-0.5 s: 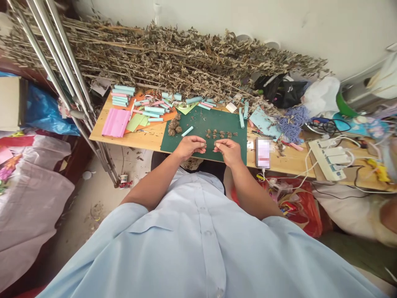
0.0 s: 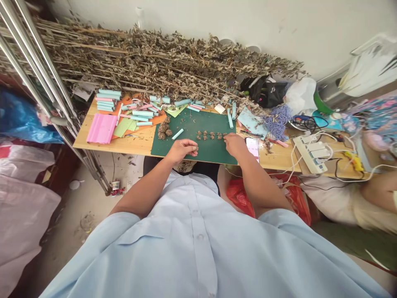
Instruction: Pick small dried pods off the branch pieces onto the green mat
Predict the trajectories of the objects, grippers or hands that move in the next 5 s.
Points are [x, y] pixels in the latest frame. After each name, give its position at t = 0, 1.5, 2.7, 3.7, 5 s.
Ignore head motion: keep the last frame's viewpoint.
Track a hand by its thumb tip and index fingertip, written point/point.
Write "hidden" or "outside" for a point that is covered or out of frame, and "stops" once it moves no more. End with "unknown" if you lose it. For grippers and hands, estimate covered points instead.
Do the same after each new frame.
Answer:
left hand: [199, 148]/[197, 146] [199, 142]/[197, 142] [200, 148]/[197, 148] [196, 149]/[196, 148] [184, 135]/[188, 129]
right hand: [227, 141]/[223, 140] [198, 148]/[195, 144] [198, 150]/[196, 149] [206, 147]/[205, 146] [215, 145]/[213, 144]

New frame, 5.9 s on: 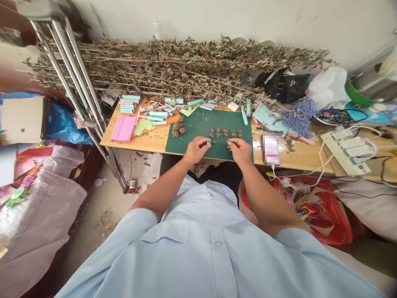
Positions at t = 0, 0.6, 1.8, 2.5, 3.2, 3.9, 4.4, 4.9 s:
right hand: [228, 142]/[228, 142] [212, 142]/[210, 142] [212, 143]/[212, 146] [210, 142]/[209, 143] [211, 144]/[208, 147] [213, 144]/[209, 146] [215, 140]/[210, 140] [213, 148]/[206, 145]

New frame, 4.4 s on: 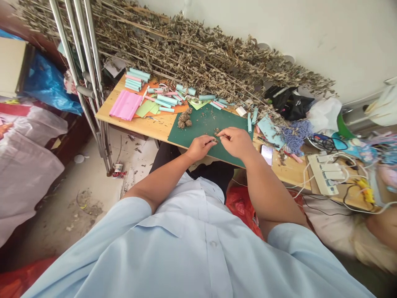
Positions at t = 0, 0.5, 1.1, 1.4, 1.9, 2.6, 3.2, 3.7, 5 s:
right hand: [222, 139]/[216, 137] [218, 146]/[211, 143] [213, 143]/[214, 143] [214, 141]/[214, 143] [218, 144]/[214, 142] [220, 144]/[214, 142] [212, 144]/[212, 145] [224, 143]/[223, 141] [216, 141]/[215, 141]

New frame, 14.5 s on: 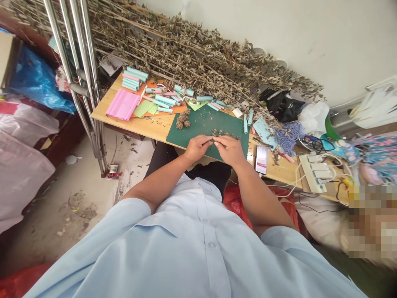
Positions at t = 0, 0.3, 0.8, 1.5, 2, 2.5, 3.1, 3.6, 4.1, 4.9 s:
right hand: [217, 142]/[211, 140] [216, 144]/[211, 141] [216, 145]/[210, 139] [215, 143]/[210, 144] [215, 142]/[211, 143] [215, 146]/[211, 139] [212, 146]/[209, 136] [216, 145]/[215, 136] [223, 143]/[221, 142] [219, 137]/[218, 135]

